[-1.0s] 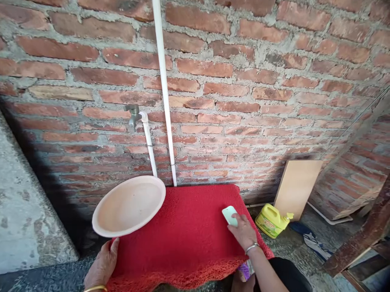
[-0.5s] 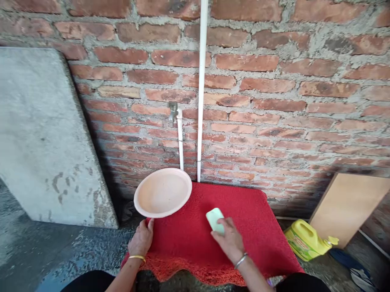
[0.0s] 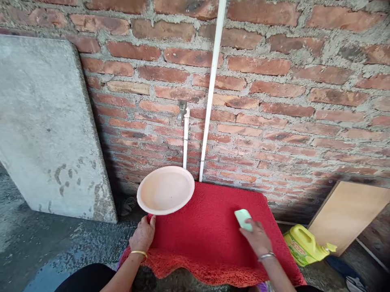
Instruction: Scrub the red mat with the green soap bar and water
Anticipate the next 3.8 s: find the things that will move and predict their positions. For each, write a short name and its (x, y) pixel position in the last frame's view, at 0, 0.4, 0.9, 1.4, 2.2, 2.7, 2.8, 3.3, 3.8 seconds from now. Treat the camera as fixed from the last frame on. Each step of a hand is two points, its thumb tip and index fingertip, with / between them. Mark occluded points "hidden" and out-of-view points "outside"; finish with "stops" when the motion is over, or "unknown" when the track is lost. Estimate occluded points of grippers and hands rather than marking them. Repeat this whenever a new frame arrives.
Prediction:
light green soap bar: (244, 220) (259, 222) (216, 210) (259, 210) (248, 200) (235, 195) (215, 191) (226, 191) (249, 193)
right hand: (244, 228)/(243, 224) (256, 227)/(256, 225) (215, 219)/(216, 215) (255, 210)/(255, 213) (245, 205)/(245, 203) (232, 197)/(233, 197) (210, 195)/(213, 194) (225, 198)/(227, 195) (246, 196)/(248, 196)

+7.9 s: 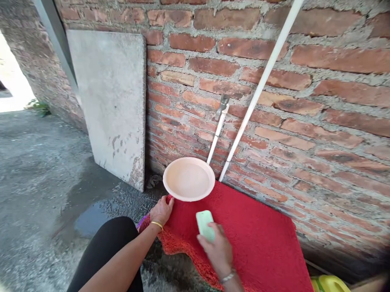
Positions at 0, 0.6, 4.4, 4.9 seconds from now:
left hand: (171, 198)/(167, 198) (173, 197)/(167, 198) (201, 230)/(204, 217) (195, 223)/(202, 214)

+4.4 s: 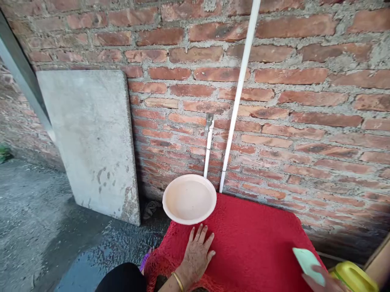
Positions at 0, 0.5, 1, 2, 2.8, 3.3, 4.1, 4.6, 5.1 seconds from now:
light green soap bar: hidden (225, 247) (337, 286) (349, 281) (294, 254) (282, 251) (255, 256) (296, 283) outside
left hand: (213, 251)/(213, 236) (205, 246)/(211, 233) (206, 246)/(210, 233) unknown

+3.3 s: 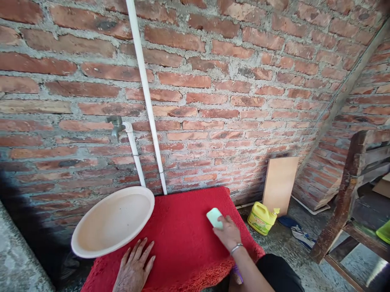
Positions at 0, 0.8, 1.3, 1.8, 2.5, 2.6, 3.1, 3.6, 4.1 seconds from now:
light green soap bar: (215, 218) (196, 235) (224, 236) (251, 237) (238, 231) (205, 230) (205, 217) (167, 227) (226, 208)
right hand: (218, 229)/(218, 221) (200, 249)/(198, 239) unknown

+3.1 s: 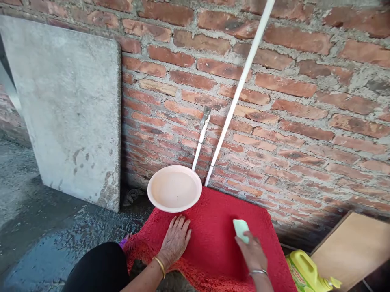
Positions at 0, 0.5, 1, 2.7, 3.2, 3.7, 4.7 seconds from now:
light green soap bar: (241, 231) (204, 217) (267, 236) hidden (204, 198) hidden hidden
right hand: (239, 237)/(241, 236) (204, 225)/(205, 220) (261, 237)/(263, 239) unknown

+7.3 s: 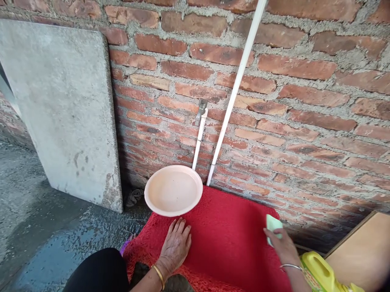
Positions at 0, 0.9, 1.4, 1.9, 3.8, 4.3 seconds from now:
light green soap bar: (274, 229) (295, 246) (250, 238) (271, 253) hidden hidden
right hand: (260, 227)/(262, 232) (290, 244)/(294, 250) (249, 246)/(251, 243) (268, 258)/(269, 259) unknown

